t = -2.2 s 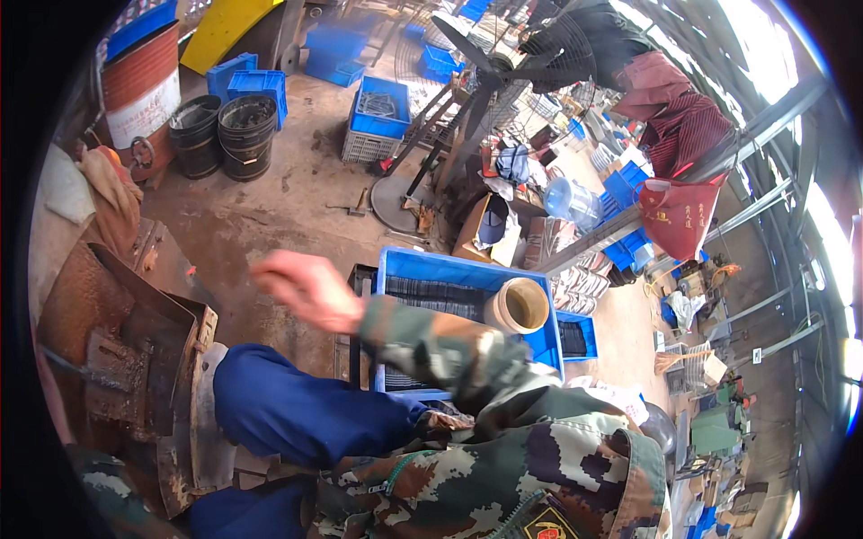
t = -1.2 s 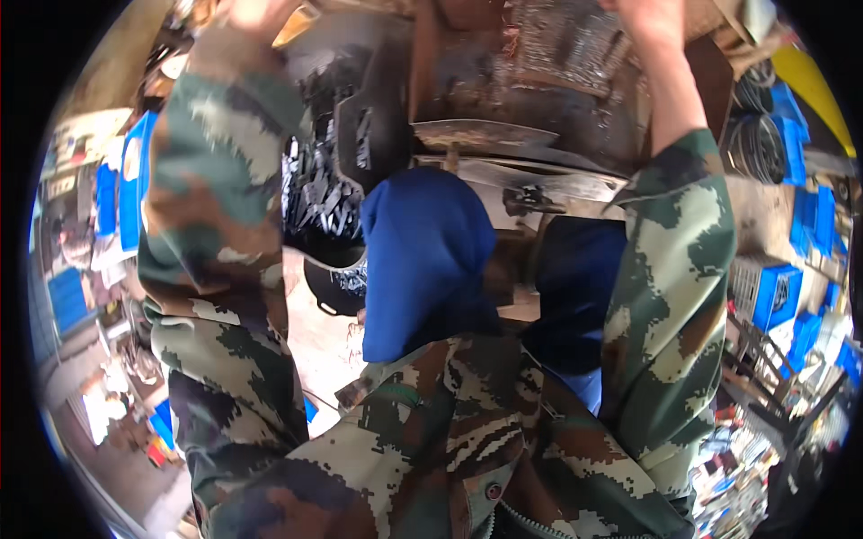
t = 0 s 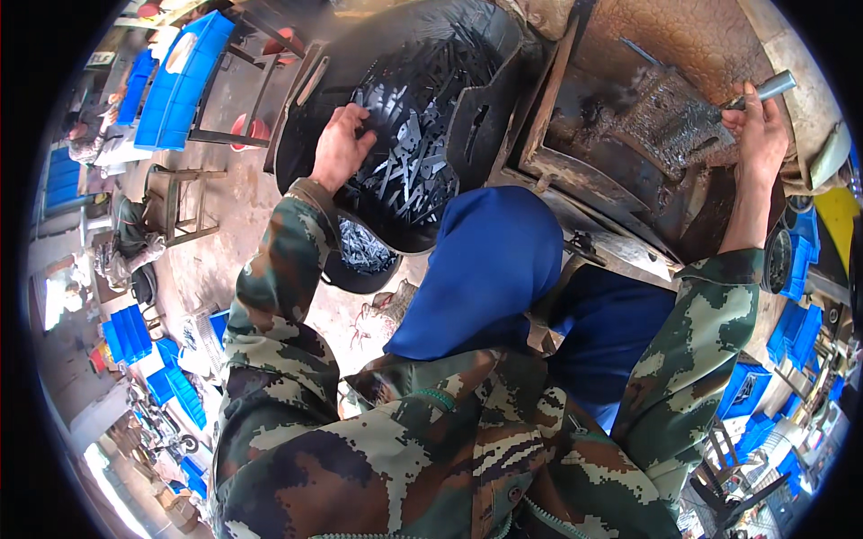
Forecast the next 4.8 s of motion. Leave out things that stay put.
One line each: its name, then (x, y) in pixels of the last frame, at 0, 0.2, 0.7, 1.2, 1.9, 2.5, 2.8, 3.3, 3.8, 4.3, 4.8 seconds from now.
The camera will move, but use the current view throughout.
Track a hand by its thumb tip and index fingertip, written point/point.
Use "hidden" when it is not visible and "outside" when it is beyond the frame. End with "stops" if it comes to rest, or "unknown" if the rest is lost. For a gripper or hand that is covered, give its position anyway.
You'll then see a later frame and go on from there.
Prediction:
hinged grinding fixture with metal handle: (708, 116) (705, 113) (703, 110) (682, 110) (713, 171) (646, 217) stops
flat steel plier blank: (639, 51) (639, 51) (639, 51) (639, 51) hidden hidden hidden (730, 163) (719, 177) (718, 195) (706, 227)
flat steel plier blank: hidden (353, 123) (358, 96) (763, 103) (738, 91) (681, 122) (658, 135) (711, 141) (654, 101) (647, 144) (651, 140)
left hand: (372, 136)/(367, 116) (357, 130)/(350, 118) (370, 105)/(376, 90) (751, 121)/(754, 114) (731, 105)/(720, 108) (655, 138)/(648, 133) (641, 135)/(640, 126) (714, 166)/(703, 172) (646, 110)/(646, 108) (623, 129)/(639, 131) (642, 119)/(625, 110)
right hand: (745, 85)/(738, 87) (741, 81)/(732, 82) (742, 80)/(735, 82) (752, 98)/(748, 89) (745, 157)/(741, 153) (646, 280)/(640, 256) (668, 275)/(656, 243) (733, 175)/(728, 154) (742, 184)/(734, 165) (744, 201)/(734, 181) (695, 232)/(689, 221)

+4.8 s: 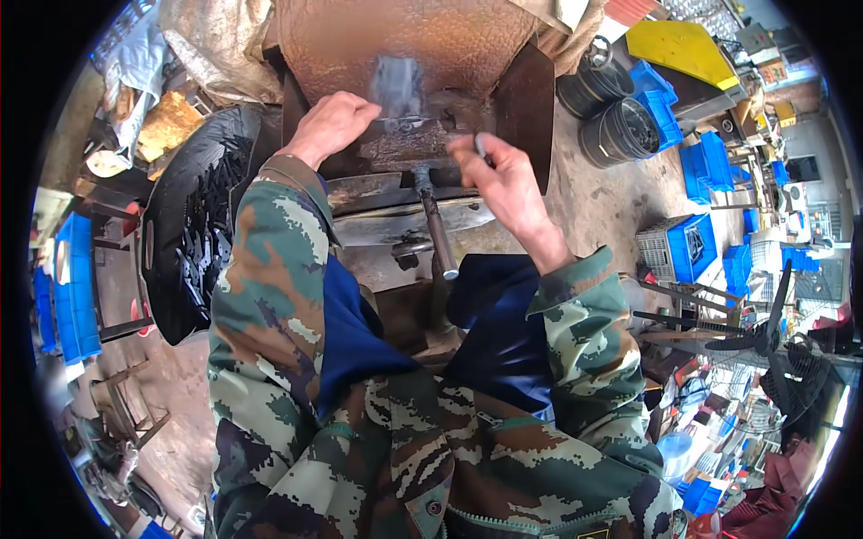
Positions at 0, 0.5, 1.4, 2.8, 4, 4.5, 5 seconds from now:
hinged grinding fixture with metal handle: (422, 178) (430, 179) (436, 67) (435, 59) (425, 68) (427, 64) (433, 60)
flat steel plier blank: (480, 146) (467, 116) (445, 72) (463, 71) (466, 73) (466, 67) (467, 60)
flat steel plier blank: hidden hidden hidden hidden hidden (187, 278) (290, 58)
left hand: (374, 111)/(364, 114) (371, 92)/(361, 103) (373, 63)/(368, 63) (204, 311)/(203, 302) (212, 260)/(182, 251) (192, 279)/(181, 273) (278, 96)/(294, 85)
right hand: (459, 158)/(451, 154) (461, 217)/(431, 198) (446, 14)/(443, 18) (433, 11)/(439, 8) (432, 13)/(433, 15) (434, 12)/(433, 16) (440, 9)/(439, 12)

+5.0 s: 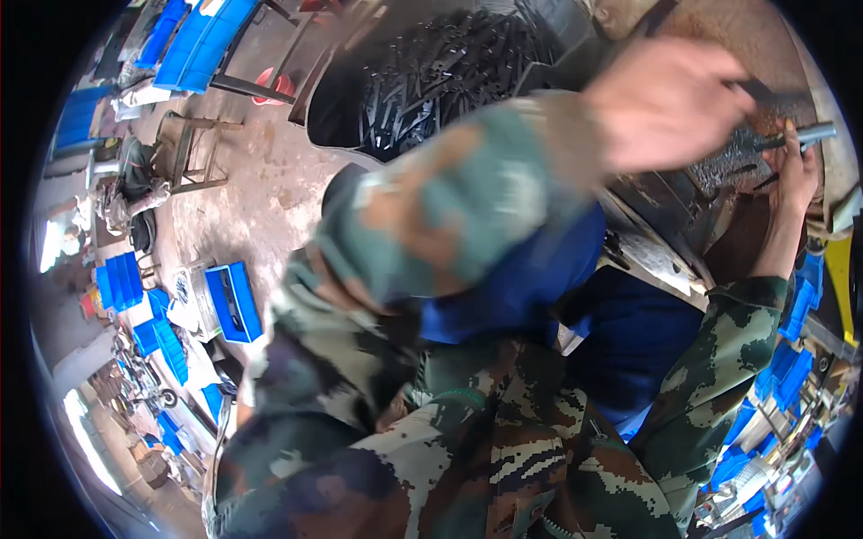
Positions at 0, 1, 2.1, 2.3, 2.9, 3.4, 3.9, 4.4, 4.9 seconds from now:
hinged grinding fixture with metal handle: (748, 144) (737, 158) (734, 166) (719, 155) (713, 137) (703, 232) (692, 232) stops
flat steel plier blank: (771, 178) hidden hidden hidden hidden hidden (720, 236) (762, 227) (765, 238)
flat steel plier blank: (696, 70) (696, 70) (696, 70) (696, 70) (696, 70) (696, 70) (696, 70) (740, 157) (736, 191)
flat steel plier blank: (762, 92) (813, 165) (813, 151) (802, 140) (806, 149) (742, 122) (685, 136) (740, 152) (685, 125)
left hand: (727, 95)/(737, 101) (791, 167)/(788, 161) (790, 153)/(795, 156) (781, 145)/(785, 145) (790, 155)/(783, 145) (737, 137)/(725, 123) (677, 140)/(667, 132) (747, 176)/(740, 183) (686, 131)/(686, 132)
right hand: (787, 124)/(780, 120) (799, 146)/(797, 141) (804, 164)/(803, 157) (787, 146)/(787, 136) (785, 145)/(785, 137) (689, 265)/(697, 244) (705, 252)/(700, 234) (777, 199)/(772, 186) (775, 208)/(766, 198)

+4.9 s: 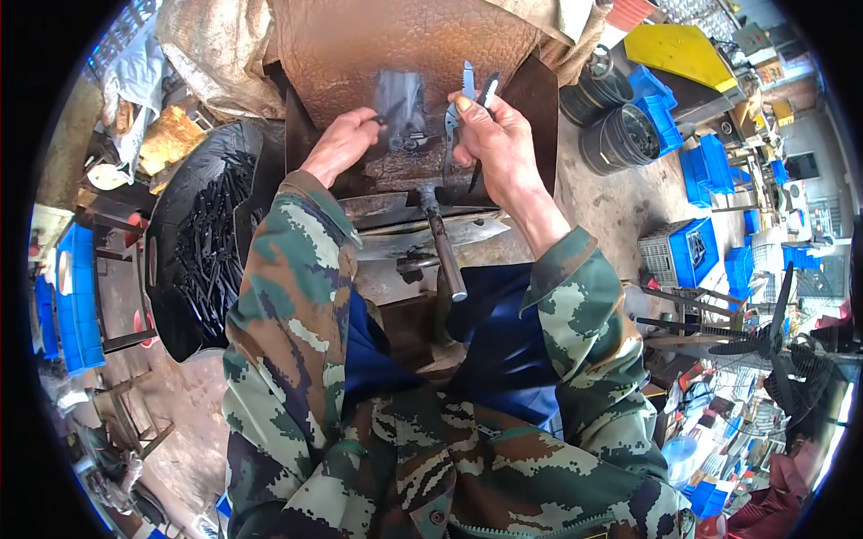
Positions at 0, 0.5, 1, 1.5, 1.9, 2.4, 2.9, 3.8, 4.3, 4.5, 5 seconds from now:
hinged grinding fixture with metal handle: (427, 197) (427, 197) (427, 197) (427, 186) (424, 109) (433, 82) (429, 82) (430, 82) (434, 79) (431, 81) (423, 84)
flat steel plier blank: (483, 128) (505, 138) (495, 186) (486, 134) (477, 98) (468, 58) (461, 50) (461, 58) (467, 45) (461, 44) (445, 31)
flat steel plier blank: (456, 119) (473, 120) (497, 180) (488, 132) (481, 97) (472, 59) (465, 50) (464, 58) (470, 45) (467, 43) (446, 32)
flat steel plier blank: (379, 121) (409, 139) (345, 76) stops
flat steel plier blank: hidden hidden hidden hidden hidden hidden hidden hidden (206, 276) (190, 248) (331, 54)
left hand: (375, 128)/(384, 125) (385, 145)/(393, 135) (377, 126)/(369, 125) (377, 97)/(372, 101) (300, 80)/(302, 75) (225, 222)/(215, 215) (205, 250)/(204, 247) (213, 292)/(209, 276) (213, 279)/(206, 269) (202, 248)/(198, 248) (318, 75)/(316, 94)
right hand: (463, 99)/(451, 101) (494, 105)/(477, 112) (470, 189)/(466, 186) (462, 227)/(440, 207) (451, 50)/(462, 55) (431, 31)/(444, 35) (425, 26)/(436, 33) (425, 26)/(435, 29) (431, 25)/(436, 28) (428, 27)/(437, 29) (415, 33)/(425, 32)

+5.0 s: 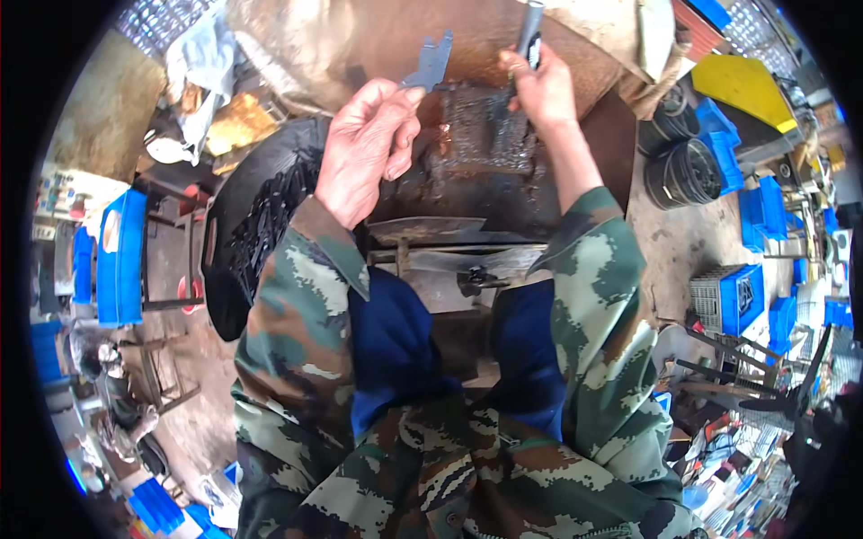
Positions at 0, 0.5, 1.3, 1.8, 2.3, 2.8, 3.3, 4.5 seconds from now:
hinged grinding fixture with metal handle: (506, 108) (512, 113) (511, 107) (523, 98) (514, 100) (509, 164) (504, 221) (501, 224)
flat steel plier blank: (531, 57) (531, 55) (548, 74) (557, 57) (550, 59) (559, 140) hidden (574, 162)
flat steel plier blank: (529, 55) (528, 53) (544, 73) (553, 56) (546, 58) (556, 139) hidden (571, 158)
flat steel plier blank: (428, 90) (428, 90) (428, 90) (428, 90) (428, 90) (428, 90) (428, 90) (543, 170)
flat steel plier blank: (423, 73) (487, 78) (491, 74) (494, 76) (487, 84) (447, 81) (469, 143) (480, 161)
flat steel plier blank: (437, 65) (492, 74) (494, 70) (496, 72) (490, 80) (450, 76) (471, 139) (470, 151)
left hand: (409, 93)/(405, 112) (479, 90)/(477, 110) (491, 87)/(496, 96) (495, 95)/(497, 104) (492, 97)/(484, 106) (454, 97)/(456, 101) (455, 153)/(448, 142) (459, 165)/(469, 163)
right hand: (502, 55)/(511, 55) (501, 57)/(510, 61) (514, 53)/(521, 54) (522, 54)/(529, 53) (517, 49)/(523, 53) (516, 143)/(519, 132) (528, 276)/(502, 261) (549, 152)/(543, 154)

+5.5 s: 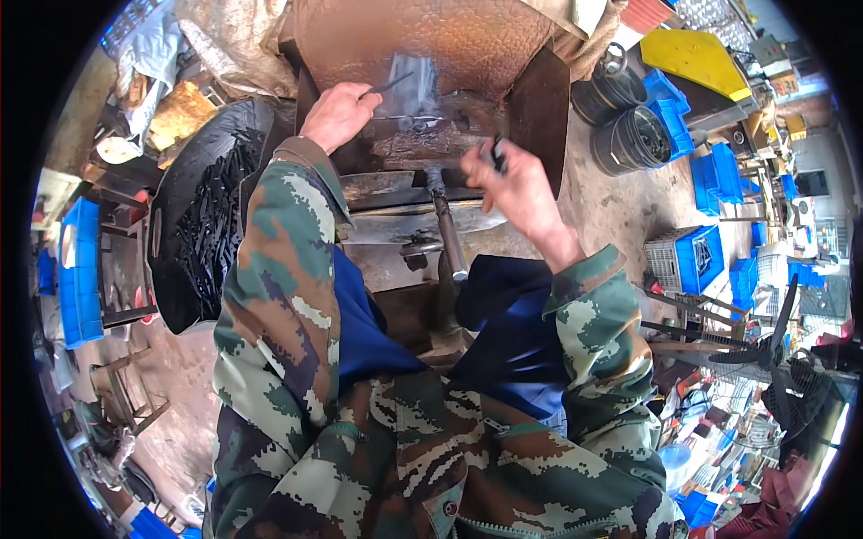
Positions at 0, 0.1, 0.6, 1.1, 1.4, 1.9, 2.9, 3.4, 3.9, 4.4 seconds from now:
hinged grinding fixture with metal handle: (434, 179) (430, 177) (445, 138) (443, 75) (446, 71) (449, 72) (446, 69) (445, 69) (450, 72) (437, 71)
flat steel plier blank: (499, 156) (498, 143) (494, 81) (489, 27) (492, 27) (494, 26) (486, 24) (484, 24) stops
flat steel plier blank: (496, 155) (496, 142) (491, 79) (485, 25) (488, 25) (490, 25) (481, 23) (479, 22) stops
flat steel plier blank: (494, 158) (493, 145) (492, 80) (488, 23) (490, 23) (493, 23) (483, 23) stops
flat steel plier blank: (380, 89) (369, 90) (386, 52) (391, 46) (397, 46) (383, 23) (207, 224) (227, 145) (411, 7) (363, 50)
flat steel plier blank: hidden hidden hidden hidden hidden hidden (221, 221) (265, 129) (437, 24) (382, 39)
left hand: (375, 99)/(371, 100) (368, 103)/(363, 108) (383, 66)/(379, 68) (391, 58)/(393, 59) (396, 59)/(394, 59) (379, 48)/(384, 55) (209, 218)/(214, 217) (236, 152)/(255, 148) (407, 28)/(428, 41) (379, 50)/(393, 58)
right hand: (471, 173)/(468, 166) (461, 215)/(445, 193) (471, 162)/(463, 139) (451, 22)/(457, 28) (455, 19)/(460, 27) (452, 17)/(460, 23) (450, 19)/(451, 25) (439, 17)/(444, 18) (450, 24)/(446, 24) (445, 16)/(448, 22)

